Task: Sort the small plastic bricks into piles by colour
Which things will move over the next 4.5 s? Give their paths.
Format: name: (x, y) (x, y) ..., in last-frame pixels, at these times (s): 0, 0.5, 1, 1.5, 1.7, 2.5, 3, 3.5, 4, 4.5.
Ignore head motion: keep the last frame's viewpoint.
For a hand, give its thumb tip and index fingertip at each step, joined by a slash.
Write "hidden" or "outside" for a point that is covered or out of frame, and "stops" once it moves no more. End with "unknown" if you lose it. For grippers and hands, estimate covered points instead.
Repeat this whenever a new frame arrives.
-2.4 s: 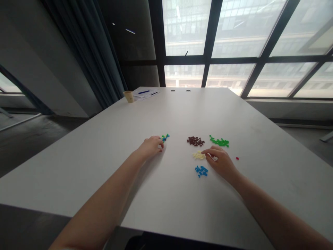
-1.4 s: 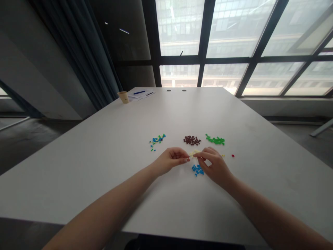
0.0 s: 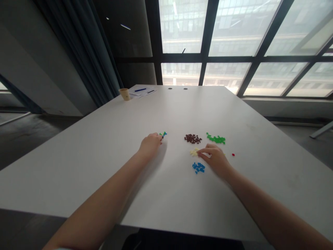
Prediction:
small green brick: hidden hidden hidden (186, 152) (188, 156) (193, 158) (193, 158) (220, 138) (225, 142) hidden
left hand: (161, 142)/(161, 144) (160, 145)/(161, 147) (158, 144)/(161, 145) (187, 153)/(183, 149) (188, 157)/(185, 152) (193, 160)/(191, 155) (192, 157)/(191, 155) (168, 139)/(167, 136) (157, 139)/(156, 138) (155, 140)/(158, 139)
right hand: (199, 153)/(198, 153) (204, 148)/(200, 147) (205, 147)/(201, 146) (202, 151)/(197, 150) (200, 153)/(195, 153) (197, 158)/(194, 158) (197, 159)/(195, 156) (221, 139)/(220, 139) (229, 141)/(228, 142) (228, 139)/(228, 139)

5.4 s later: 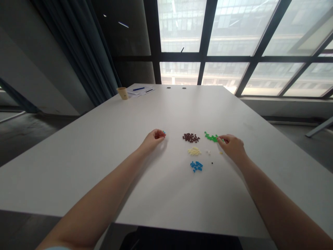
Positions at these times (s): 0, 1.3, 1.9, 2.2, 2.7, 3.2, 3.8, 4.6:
small tan brick: hidden (189, 156) (212, 143) (220, 151) (220, 151) hidden hidden hidden
small blue brick: (154, 145) (154, 145) (154, 145) (154, 145) (154, 145) (153, 146) (166, 149) (191, 155)
left hand: (165, 138)/(164, 135) (189, 157)/(187, 149) (175, 146)/(175, 144) (156, 139)/(155, 138) (148, 140)/(150, 141) (152, 147)/(151, 146) (182, 151)/(183, 153) (189, 157)/(190, 155)
right hand: (219, 138)/(218, 140) (191, 159)/(188, 156) (213, 145)/(212, 146) (222, 149)/(222, 150) (224, 147)/(221, 149) (218, 145)/(213, 144) (204, 149)/(200, 149) (194, 157)/(193, 157)

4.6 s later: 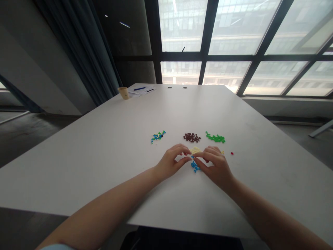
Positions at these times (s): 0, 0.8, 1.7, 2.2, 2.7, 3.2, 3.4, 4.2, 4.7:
small white brick: hidden hidden hidden hidden hidden hidden (176, 145) (190, 156) (206, 155)
left hand: (190, 159)/(191, 157) (189, 158)/(190, 158) (164, 138)/(167, 136) (157, 139)/(155, 138) (158, 138)/(157, 139) (164, 143)/(164, 144) (175, 147)/(174, 145) (187, 157)/(188, 156) (163, 142)/(164, 137)
right hand: (196, 158)/(194, 159) (196, 158)/(194, 159) (200, 160)/(196, 161) (211, 145)/(209, 146) (209, 146)/(208, 147) (208, 147)/(206, 148) (205, 150)/(202, 151) (193, 158)/(192, 157) (208, 154)/(207, 156)

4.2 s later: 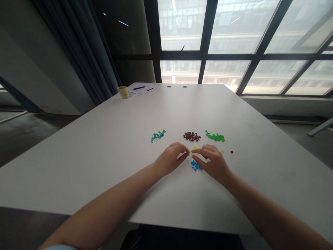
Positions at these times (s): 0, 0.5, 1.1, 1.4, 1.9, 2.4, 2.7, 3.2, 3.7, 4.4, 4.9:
small white brick: (190, 153) (205, 153) hidden hidden hidden hidden hidden hidden hidden hidden hidden
small green brick: hidden hidden hidden hidden hidden hidden (189, 153) (190, 155) (192, 155) (226, 137) (224, 138)
left hand: (188, 155)/(189, 154) (163, 140)/(164, 136) (159, 141)/(158, 138) (153, 142)/(156, 141) (161, 142)/(166, 141) (190, 154)/(185, 145) (191, 157)/(187, 146) (190, 157)/(187, 147) (191, 156)/(188, 149) (157, 133)/(157, 132) (154, 136)/(157, 135)
right hand: (194, 156)/(192, 155) (208, 152)/(207, 154) (203, 154)/(202, 156) (204, 153)/(201, 154) (205, 150)/(203, 151) (199, 153)/(196, 153) (199, 154)/(195, 155) (195, 159)/(192, 156) (198, 154)/(196, 155) (231, 139)/(228, 137) (227, 137)/(224, 136)

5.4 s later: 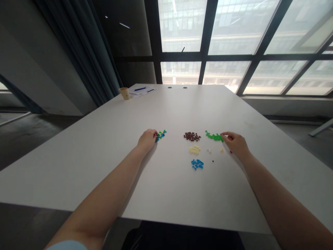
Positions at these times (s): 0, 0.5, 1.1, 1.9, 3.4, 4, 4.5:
small blue brick: hidden hidden hidden (190, 151) (194, 168) hidden hidden
left hand: (156, 136)/(159, 136) (157, 136)/(159, 136) (161, 135)/(162, 133) (191, 154)/(185, 147) (157, 131)/(160, 129) (157, 135)/(157, 136) (188, 151)/(189, 151)
right hand: (223, 135)/(221, 136) (222, 136)/(221, 136) (222, 136)/(220, 136) (194, 155)/(192, 151) (195, 170)/(201, 172) (200, 159)/(207, 165) (197, 153)/(195, 150)

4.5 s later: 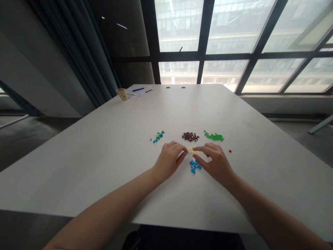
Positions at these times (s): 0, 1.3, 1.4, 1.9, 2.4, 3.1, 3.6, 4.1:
small blue brick: (187, 152) (197, 172) (197, 172) hidden hidden hidden hidden hidden
small blue brick: (151, 140) hidden hidden (149, 141) (156, 146) (182, 166) (187, 166) (199, 167)
left hand: (186, 153)/(187, 153) (160, 137)/(158, 135) (158, 136)/(156, 134) (148, 140)/(151, 139) (151, 141)/(152, 141) (185, 165)/(184, 166) (190, 167)/(189, 168) (180, 146)/(180, 145)
right hand: (195, 155)/(194, 152) (200, 172)/(198, 176) (201, 172)/(199, 175) (208, 160)/(206, 162) (208, 159)/(206, 161) (203, 158)/(201, 160) (191, 168)/(190, 169) (199, 165)/(199, 168)

